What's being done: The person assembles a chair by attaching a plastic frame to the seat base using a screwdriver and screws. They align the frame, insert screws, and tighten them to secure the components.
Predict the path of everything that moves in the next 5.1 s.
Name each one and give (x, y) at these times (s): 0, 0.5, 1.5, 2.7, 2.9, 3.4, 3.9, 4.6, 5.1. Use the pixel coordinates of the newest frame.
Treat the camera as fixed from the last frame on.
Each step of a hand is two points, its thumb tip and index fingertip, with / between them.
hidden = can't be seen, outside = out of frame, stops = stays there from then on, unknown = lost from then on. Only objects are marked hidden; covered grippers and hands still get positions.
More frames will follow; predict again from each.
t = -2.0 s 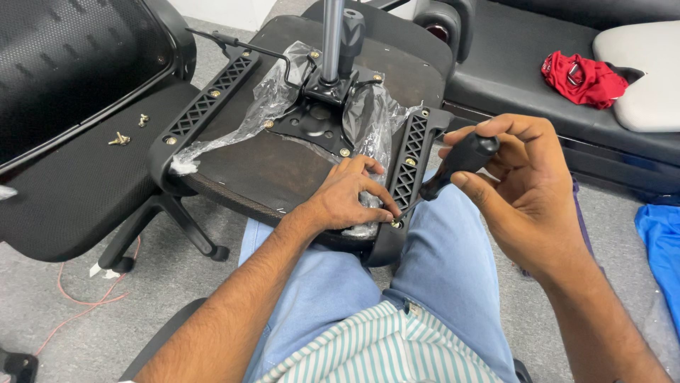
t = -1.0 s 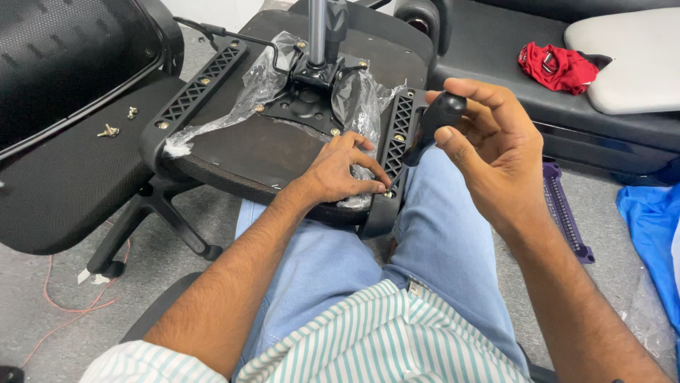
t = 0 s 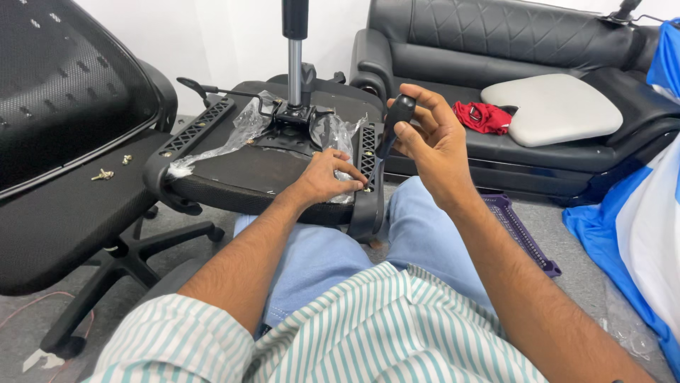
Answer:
black-handled screwdriver: (393, 126) (394, 120) (388, 117) (370, 125) (368, 126) (369, 127) (370, 125) (367, 123) (365, 122)
upturned chair seat with armrest frames: (276, 147) (276, 147) (275, 147) (276, 154) (276, 157) stops
brass screw: (367, 188) (365, 202) (357, 213) stops
left hand: (359, 190)/(362, 181) (360, 187)/(361, 178) (367, 200)/(364, 172) (350, 222)/(347, 188) (351, 223)/(349, 189) (343, 194)/(353, 192) (346, 194)/(353, 194) (345, 192)/(352, 192) (352, 205)/(348, 195)
right hand: (398, 128)/(402, 89) (388, 122)/(402, 83) (387, 116)/(402, 78) (363, 123)/(380, 90) (365, 125)/(375, 88) (365, 126)/(379, 90) (356, 125)/(383, 91) (369, 121)/(375, 86) (364, 119)/(369, 80)

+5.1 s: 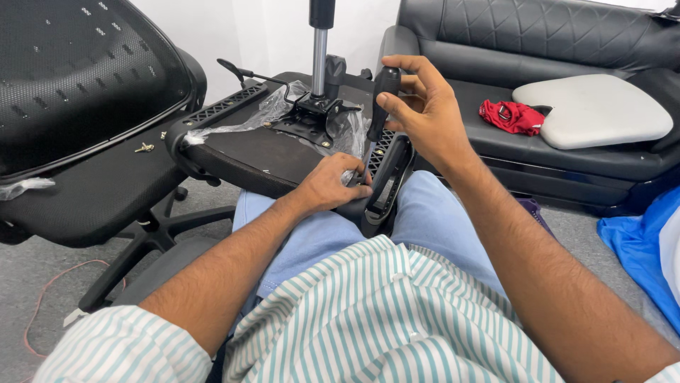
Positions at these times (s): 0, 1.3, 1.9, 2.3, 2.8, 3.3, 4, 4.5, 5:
left hand: (366, 194)/(362, 184) (359, 179)/(364, 183) (356, 180)/(365, 182) (353, 180)/(366, 177) (359, 180)/(366, 181) (358, 182)/(365, 181) (358, 167)/(363, 164) (379, 106)/(384, 90) (379, 109)/(385, 94)
right hand: (380, 101)/(387, 63) (374, 96)/(388, 70) (370, 97)/(377, 62) (377, 96)/(382, 61) (366, 96)/(377, 64) (378, 98)/(373, 63) (379, 91)/(386, 64) (375, 84)/(388, 60) (368, 88)/(383, 61)

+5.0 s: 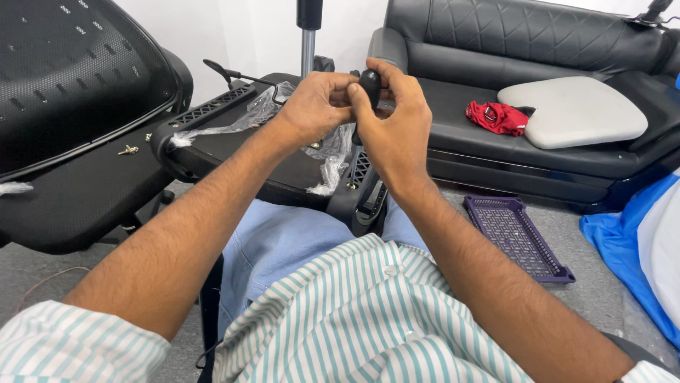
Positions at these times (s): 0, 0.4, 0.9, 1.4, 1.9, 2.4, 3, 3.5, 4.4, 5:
black-handled screwdriver: (365, 102) (364, 103) (374, 104) (367, 104) (367, 101) (370, 101) (369, 101) (365, 102) (375, 104) (382, 101)
left hand: (367, 110)/(373, 96) (368, 114)/(361, 96) (376, 120)/(370, 106) (372, 112)/(372, 91) (372, 121)/(374, 109) (379, 122)/(367, 102) (374, 116)/(360, 95) (370, 116)/(357, 97) (382, 122)/(378, 101) (389, 118)/(387, 91)
right hand: (355, 89)/(370, 62) (358, 89)/(368, 63) (364, 86)/(381, 68) (368, 85)/(372, 60) (369, 89)/(372, 59) (360, 88)/(375, 62) (356, 84)/(376, 59) (362, 87)/(367, 56) (378, 97)/(379, 66) (389, 96)/(384, 66)

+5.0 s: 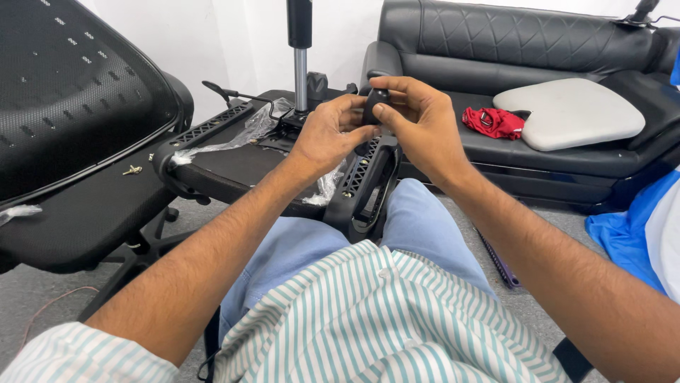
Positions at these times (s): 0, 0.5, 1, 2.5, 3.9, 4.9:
left hand: (380, 130)/(377, 105) (382, 135)/(369, 115) (381, 133)/(363, 105) (386, 137)/(371, 113) (378, 139)/(363, 112) (370, 135)/(370, 113)
right hand: (377, 110)/(372, 82) (371, 106)/(372, 89) (366, 109)/(374, 91) (373, 115)/(385, 99) (369, 110)/(374, 93) (374, 114)/(373, 77)

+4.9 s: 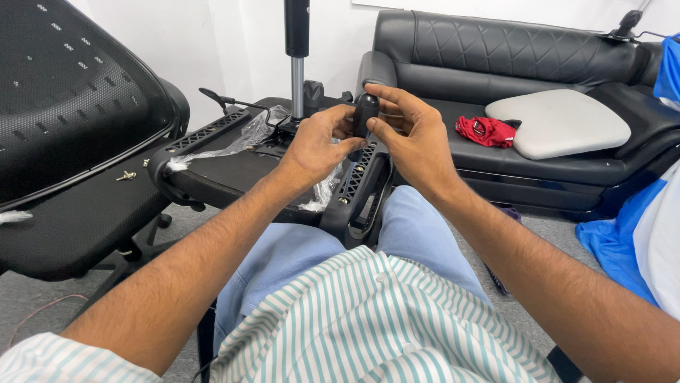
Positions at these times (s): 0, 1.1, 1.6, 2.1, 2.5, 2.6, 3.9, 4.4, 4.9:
left hand: (365, 143)/(365, 122) (362, 163)/(360, 141) (336, 199)/(342, 194) (339, 190)/(344, 185) (367, 136)/(370, 111) (370, 136)/(369, 114) (344, 199)/(340, 194) stops
right hand: (369, 123)/(368, 87) (370, 117)/(372, 100) (372, 117)/(374, 94) (365, 120)/(376, 102) (376, 115)/(371, 94) (373, 113)/(373, 97) (370, 117)/(370, 97) (367, 120)/(374, 97) (370, 117)/(376, 91)

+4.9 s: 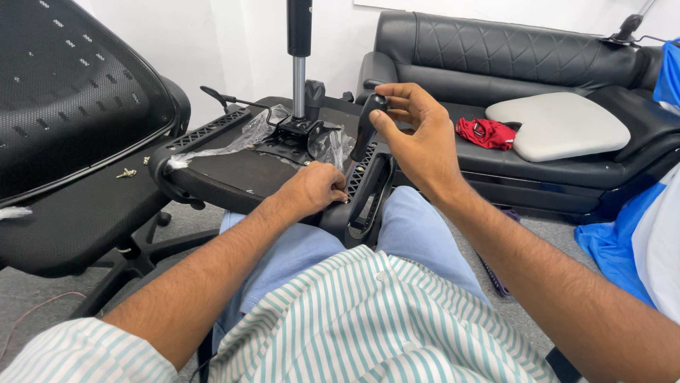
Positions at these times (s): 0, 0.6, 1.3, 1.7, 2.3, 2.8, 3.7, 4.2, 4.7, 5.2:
black-handled screwdriver: (368, 127) (367, 126) (371, 124) (368, 125) (368, 123) (357, 115) (365, 117) stops
right hand: (373, 116)/(378, 91) (373, 120)/(375, 94) (382, 118)/(379, 90) (376, 118)/(372, 90) (367, 122)/(375, 93) (350, 108)/(357, 76) (348, 110)/(371, 85) (353, 108)/(373, 85) (350, 106)/(375, 88) (366, 99)/(368, 72)

